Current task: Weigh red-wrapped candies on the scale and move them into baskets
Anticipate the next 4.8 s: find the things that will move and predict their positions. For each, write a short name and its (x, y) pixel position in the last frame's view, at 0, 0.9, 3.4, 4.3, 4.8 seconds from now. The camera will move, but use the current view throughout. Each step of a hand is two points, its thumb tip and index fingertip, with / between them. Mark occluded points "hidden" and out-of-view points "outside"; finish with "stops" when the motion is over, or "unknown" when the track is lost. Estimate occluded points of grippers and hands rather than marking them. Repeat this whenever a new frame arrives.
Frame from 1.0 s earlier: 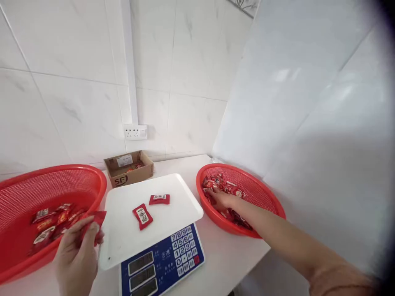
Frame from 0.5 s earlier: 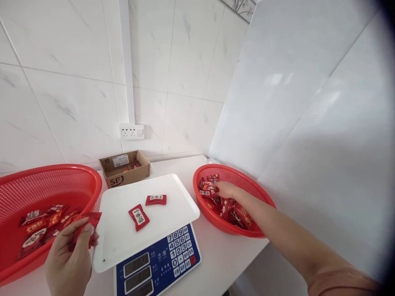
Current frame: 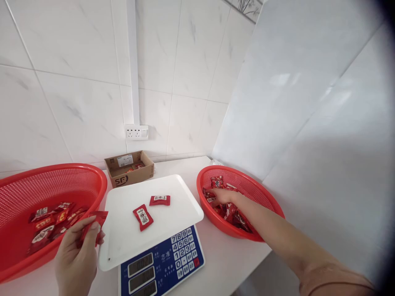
red date snack packet: hidden (186, 187) (157, 207) stops
right hand: (210, 205)/(205, 191) (190, 192)/(187, 195) (222, 188)/(217, 186) (184, 208)/(174, 199) (192, 221)/(187, 212)

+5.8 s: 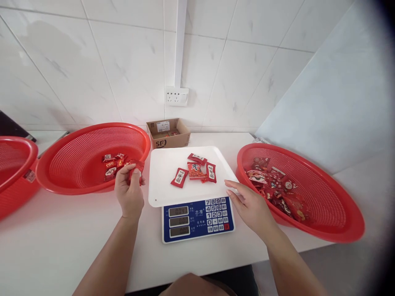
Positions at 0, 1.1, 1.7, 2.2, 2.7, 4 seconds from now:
red candy with round logo: (138, 171) (141, 169) (141, 168) (139, 168) (193, 204) (197, 187)
small orange-red candy: (204, 180) (204, 180) (211, 180) (212, 182) stops
left hand: (138, 169)/(135, 167) (140, 169)/(138, 167) (141, 169)/(139, 168) (142, 169)/(133, 164) (188, 212)/(194, 204) (145, 182)/(143, 169)
right hand: (229, 190)/(223, 182) (215, 172)/(209, 164) (211, 181)/(202, 170) (225, 179)/(218, 171) (201, 204)/(194, 206) (212, 188)/(209, 182)

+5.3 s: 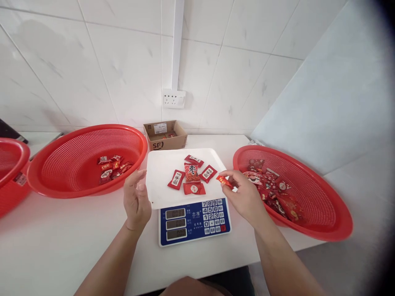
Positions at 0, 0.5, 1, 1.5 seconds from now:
small orange-red candy: (223, 181) (235, 172) hidden hidden
right hand: (224, 184)/(219, 175) (237, 170)/(240, 162) (217, 180)/(205, 170) (211, 171)/(194, 161)

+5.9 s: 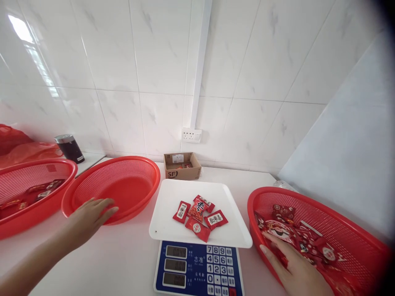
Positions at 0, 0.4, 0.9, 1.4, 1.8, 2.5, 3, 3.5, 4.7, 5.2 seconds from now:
red candy with white label: (181, 211) (181, 214) (181, 218) (168, 190) (151, 191) (115, 194) stops
red candy with round logo: (197, 229) (199, 228) (186, 223) hidden hidden (131, 194) stops
red candy with white label: (215, 220) (215, 220) (215, 220) (215, 220) (215, 220) (216, 211) (162, 175) (137, 187) stops
round cartoon candy packet: hidden hidden hidden hidden hidden hidden hidden hidden (278, 225) (281, 212)
left hand: (123, 209)/(123, 207) (208, 240)/(208, 204) (190, 223)/(189, 196) (167, 193)/(172, 191) (165, 193)/(163, 180) (223, 221)/(212, 208) (167, 177)/(160, 178) (136, 204)/(138, 192) unknown
right hand: (264, 245)/(262, 235) (265, 244)/(262, 235) (265, 244)/(262, 234) (266, 244)/(262, 234) (266, 244)/(262, 234) (265, 244)/(262, 234) (264, 245)/(262, 235) (266, 244)/(264, 234) (299, 263)/(277, 229) unknown

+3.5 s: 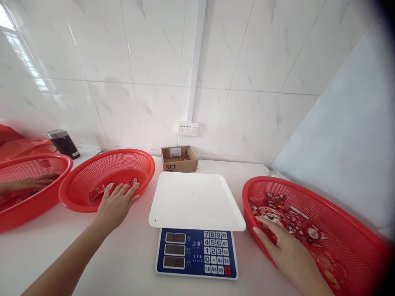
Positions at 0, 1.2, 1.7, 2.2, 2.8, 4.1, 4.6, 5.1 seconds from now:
round cartoon candy packet: hidden (269, 211) (273, 200) (277, 184) (199, 202) stops
small dark red candy: hidden hidden hidden hidden (223, 201) (213, 187) stops
red and gold snack packet: hidden hidden hidden hidden hidden (310, 238) (309, 222) (308, 227)
right hand: (258, 227)/(257, 219) (287, 242)/(269, 214) unknown

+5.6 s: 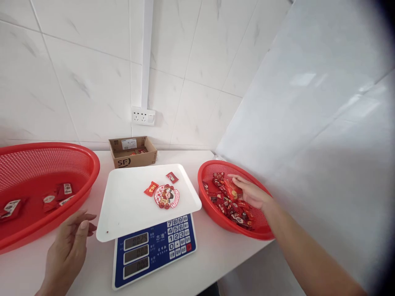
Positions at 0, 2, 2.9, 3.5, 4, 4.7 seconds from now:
dark red patterned packet: hidden (227, 199) (224, 186) (172, 182) (167, 180) (165, 180)

